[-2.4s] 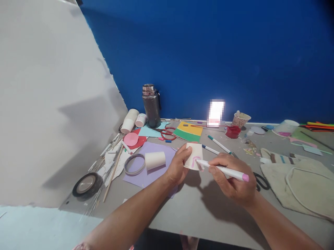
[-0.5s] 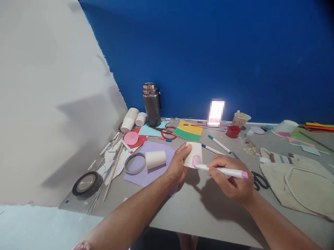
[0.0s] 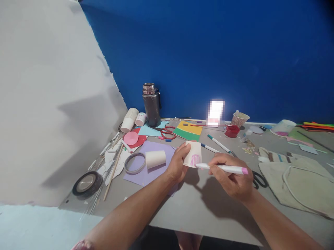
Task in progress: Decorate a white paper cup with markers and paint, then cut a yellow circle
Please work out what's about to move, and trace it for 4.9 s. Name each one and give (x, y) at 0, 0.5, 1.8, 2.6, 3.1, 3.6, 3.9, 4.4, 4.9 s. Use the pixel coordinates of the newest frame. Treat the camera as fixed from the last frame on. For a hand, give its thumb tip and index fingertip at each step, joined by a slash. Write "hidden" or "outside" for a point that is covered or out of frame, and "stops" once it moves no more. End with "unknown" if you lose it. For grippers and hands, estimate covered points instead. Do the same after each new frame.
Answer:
white marker with pink end: (222, 168) (225, 164) (228, 152) (226, 155) (226, 156) (227, 159) (228, 157) (227, 159) (228, 156)
right hand: (213, 163)/(211, 170) (216, 162)/(213, 167) (220, 148)/(218, 151) (218, 152)/(216, 154) (217, 152)/(215, 155) (217, 155)/(215, 158) (218, 153)/(216, 156) (217, 155)/(216, 159) (218, 153)/(217, 156)

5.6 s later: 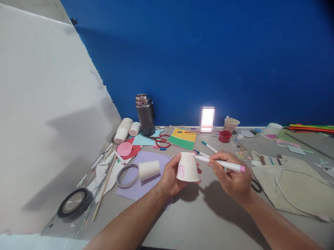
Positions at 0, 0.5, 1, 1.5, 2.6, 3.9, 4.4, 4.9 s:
white marker with pink end: (221, 163) (222, 164) (220, 168) (218, 169) (223, 169) (226, 168) (224, 169) (227, 164)
right hand: (212, 159)/(211, 163) (213, 160)/(210, 164) (211, 163)/(209, 169) (208, 165)/(207, 171) (213, 163)/(212, 171) (215, 162)/(213, 167) (213, 165)/(212, 172) (217, 159)/(216, 164)

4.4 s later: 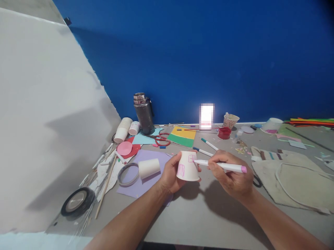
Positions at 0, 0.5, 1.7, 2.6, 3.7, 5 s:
white paper cup with pink drawings: (188, 166) (188, 161) (191, 161) (192, 167) (188, 152) (190, 154)
white marker with pink end: (221, 165) (225, 160) (218, 158) (210, 157) (229, 152) (220, 161)
left hand: (182, 151)/(196, 152) (180, 150)/(194, 155) (185, 150)/(195, 154) (181, 147)/(202, 161) (196, 164)/(183, 141) (197, 168)/(185, 144)
right hand: (211, 161)/(210, 168) (215, 155)/(213, 160) (210, 156)/(207, 157) (200, 168)/(199, 149) (219, 153)/(214, 150) (212, 159)/(209, 159)

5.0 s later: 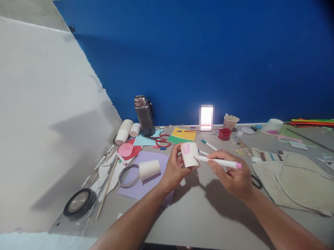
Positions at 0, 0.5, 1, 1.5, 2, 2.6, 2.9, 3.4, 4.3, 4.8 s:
white marker with pink end: (219, 162) (220, 164) (221, 163) (222, 163) (224, 161) (226, 161) (226, 163) (225, 166) (226, 164) (228, 161)
right hand: (211, 160)/(208, 160) (212, 161)/(208, 166) (213, 161)/(209, 164) (214, 160)/(210, 164) (215, 158)/(212, 162) (218, 158)/(215, 162) (217, 160)/(215, 165) (216, 163)/(213, 166) (217, 161)/(214, 166) (219, 158)/(217, 164)

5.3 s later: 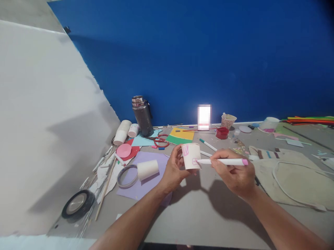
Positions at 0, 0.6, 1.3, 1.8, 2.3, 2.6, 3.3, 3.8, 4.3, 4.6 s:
white paper cup with pink drawings: (191, 156) (191, 155) (182, 171) (189, 179) (194, 155) (191, 152) (191, 151) (195, 158) stops
white marker with pink end: (223, 162) (228, 156) (212, 154) (202, 164) (206, 149) (207, 149) (218, 143) (225, 161) (221, 162) (220, 161)
left hand: (199, 172)/(185, 145) (199, 171)/(185, 145) (174, 155)/(202, 162) (189, 157)/(209, 182) (187, 162)/(183, 163) (181, 159)/(183, 164) (192, 169)/(184, 144) (192, 171)/(186, 146) stops
right hand: (214, 158)/(212, 164) (218, 154)/(216, 158) (200, 168)/(201, 148) (196, 204)/(190, 156) (195, 169)/(198, 143) (192, 168)/(199, 140) (209, 158)/(209, 137) (213, 157)/(209, 158) (210, 158)/(207, 160) (210, 157)/(207, 160)

